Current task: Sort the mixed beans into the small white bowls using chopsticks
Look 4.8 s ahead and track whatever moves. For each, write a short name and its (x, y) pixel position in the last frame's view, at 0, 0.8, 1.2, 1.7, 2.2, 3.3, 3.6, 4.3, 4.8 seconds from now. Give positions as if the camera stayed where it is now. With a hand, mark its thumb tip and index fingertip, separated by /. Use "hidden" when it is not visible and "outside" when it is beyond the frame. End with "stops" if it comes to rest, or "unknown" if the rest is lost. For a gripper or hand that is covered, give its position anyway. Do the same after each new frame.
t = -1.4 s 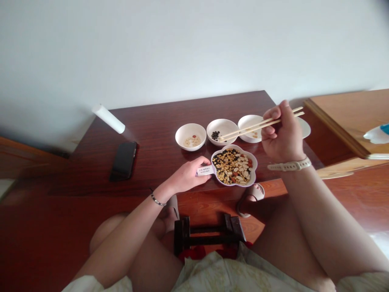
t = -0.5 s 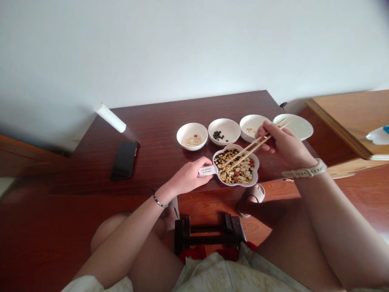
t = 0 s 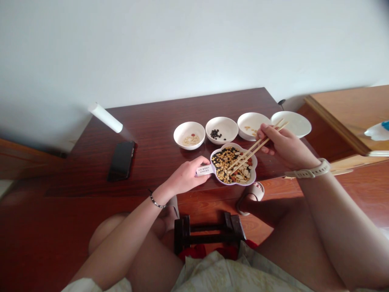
pair of wooden chopsticks: (257, 147) (255, 134) (237, 121) (245, 133) (251, 147) (255, 145) (254, 145) (247, 149) (251, 138)
right hand: (261, 124)/(262, 140) (266, 107)/(268, 123) (254, 99)/(250, 115) (258, 108)/(256, 125) (259, 122)/(257, 139) (264, 119)/(261, 138) (262, 119)/(260, 138) (249, 124)/(251, 142) (262, 108)/(262, 128)

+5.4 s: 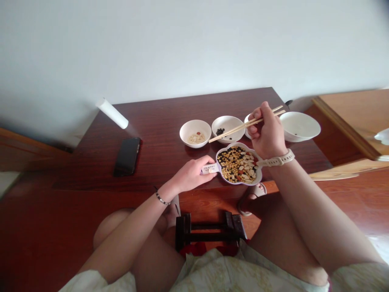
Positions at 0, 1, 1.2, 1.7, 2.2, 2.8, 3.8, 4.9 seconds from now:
pair of wooden chopsticks: (246, 125) (237, 144) (236, 145) (234, 143) (243, 127) (249, 135) (261, 148) (268, 142)
right hand: (263, 97)/(259, 118) (245, 118)/(242, 135) (244, 118)/(241, 136) (242, 117)/(240, 135) (258, 102)/(256, 120) (264, 107)/(261, 126) (266, 125)/(263, 143) (274, 120)/(273, 137)

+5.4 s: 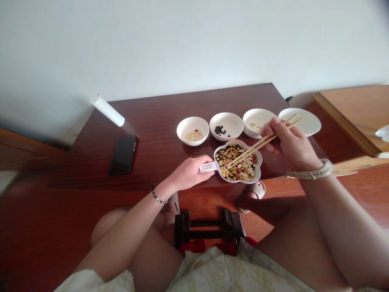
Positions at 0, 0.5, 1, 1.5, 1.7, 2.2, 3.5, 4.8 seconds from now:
pair of wooden chopsticks: (264, 141) (263, 128) (251, 122) (267, 134) (268, 135) (268, 135) (263, 142) (251, 121)
right hand: (272, 118)/(269, 136) (281, 99)/(278, 121) (270, 98)/(264, 116) (282, 109)/(277, 127) (278, 112)/(273, 130) (280, 111)/(275, 130) (270, 116)/(268, 134) (270, 94)/(263, 116)

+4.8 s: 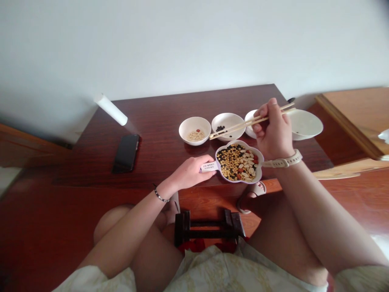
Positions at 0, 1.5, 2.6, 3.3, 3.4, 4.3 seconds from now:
pair of wooden chopsticks: (252, 122) (281, 139) (242, 117) (262, 133) (264, 136) (268, 141)
right hand: (271, 95)/(264, 117) (289, 116)/(287, 134) (262, 95)/(255, 113) (277, 108)/(272, 124) (277, 111)/(272, 127) (275, 118)/(271, 135)

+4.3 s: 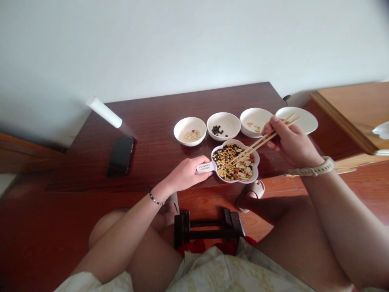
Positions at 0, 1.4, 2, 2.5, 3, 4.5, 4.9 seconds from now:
pair of wooden chopsticks: (264, 140) (266, 139) (285, 129) (317, 117) (322, 121) (282, 141) (284, 140)
left hand: (212, 174)/(210, 170) (212, 173)/(211, 170) (211, 174)/(210, 170) (211, 174)/(210, 170) (216, 176)/(214, 167) (228, 167)/(217, 171) (228, 168)/(218, 171)
right hand: (271, 117)/(268, 134) (274, 116)/(271, 134) (300, 106)/(300, 120) (347, 99)/(334, 112) (347, 94)/(336, 117) (296, 116)/(288, 135) (297, 116)/(289, 135)

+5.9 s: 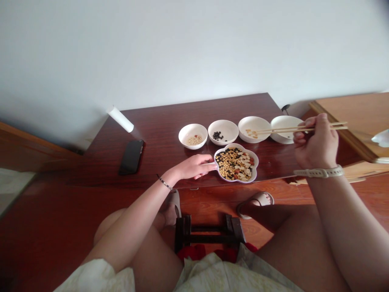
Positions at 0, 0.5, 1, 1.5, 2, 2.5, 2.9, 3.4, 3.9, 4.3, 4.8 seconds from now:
pair of wooden chopsticks: (301, 129) (273, 140) (264, 143) (268, 142) (271, 142) (271, 141) (274, 141) (304, 129) (267, 144) (267, 144) (271, 143)
right hand: (319, 115)/(312, 125) (283, 122)/(282, 133) (274, 124)/(270, 138) (276, 122)/(272, 137) (278, 123)/(276, 137) (279, 122)/(279, 136) (284, 120)/(282, 136) (323, 117)/(316, 125) (275, 125)/(273, 138) (275, 124)/(272, 138) (279, 124)/(278, 137)

